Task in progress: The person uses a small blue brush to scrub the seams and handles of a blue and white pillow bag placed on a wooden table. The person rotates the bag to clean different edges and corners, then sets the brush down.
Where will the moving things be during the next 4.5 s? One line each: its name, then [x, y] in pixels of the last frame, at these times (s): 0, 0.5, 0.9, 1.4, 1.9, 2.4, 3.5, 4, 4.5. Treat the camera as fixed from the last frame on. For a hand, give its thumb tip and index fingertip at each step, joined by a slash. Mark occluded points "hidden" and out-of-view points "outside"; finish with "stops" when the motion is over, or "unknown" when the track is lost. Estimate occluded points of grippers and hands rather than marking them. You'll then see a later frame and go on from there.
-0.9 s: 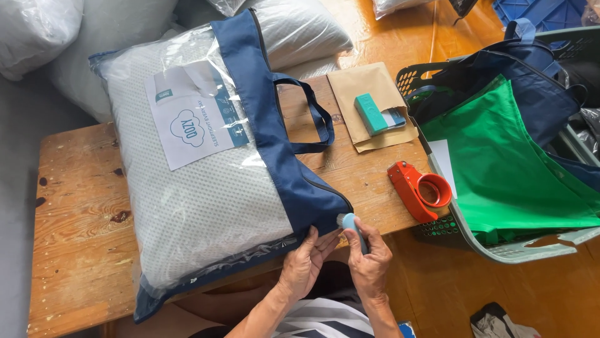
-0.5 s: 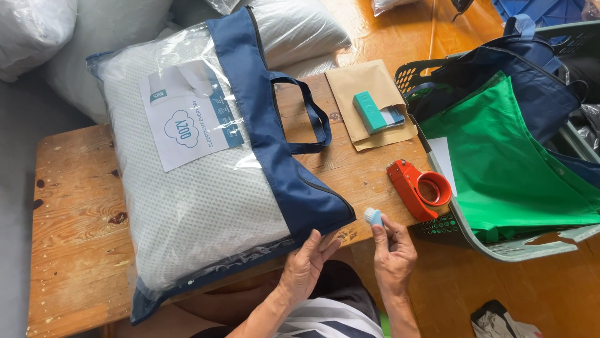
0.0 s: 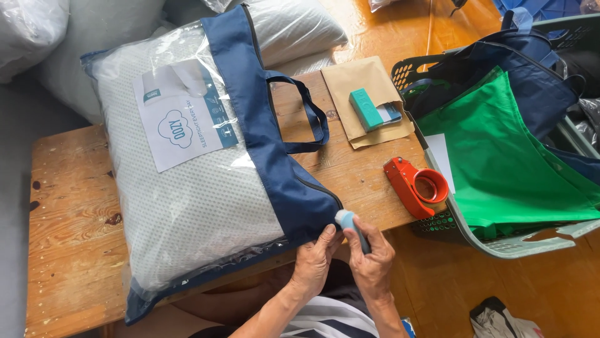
blue and white pillow bag: [200, 164] [206, 165] [203, 165] [198, 164] [198, 159] [197, 158] [194, 159] [195, 161] [209, 154]
small blue brush: [352, 228] [353, 249] [367, 228] [339, 224] [327, 245] [309, 243] [308, 278] [394, 116] [380, 104]
left hand: [334, 227]/[341, 222] [330, 231]/[338, 232] [328, 231]/[342, 238] [318, 240]/[327, 229] [302, 254]/[309, 250] [297, 261]/[298, 254] [293, 267]/[298, 241] [213, 265]/[218, 248] [221, 240]/[220, 232]
right hand: [347, 231]/[354, 220] [348, 249]/[354, 239] [356, 231]/[363, 221] [334, 232]/[338, 218] [322, 252]/[323, 238] [305, 248]/[306, 234] [305, 285]/[299, 276] [394, 131]/[403, 115] [381, 110]/[380, 104]

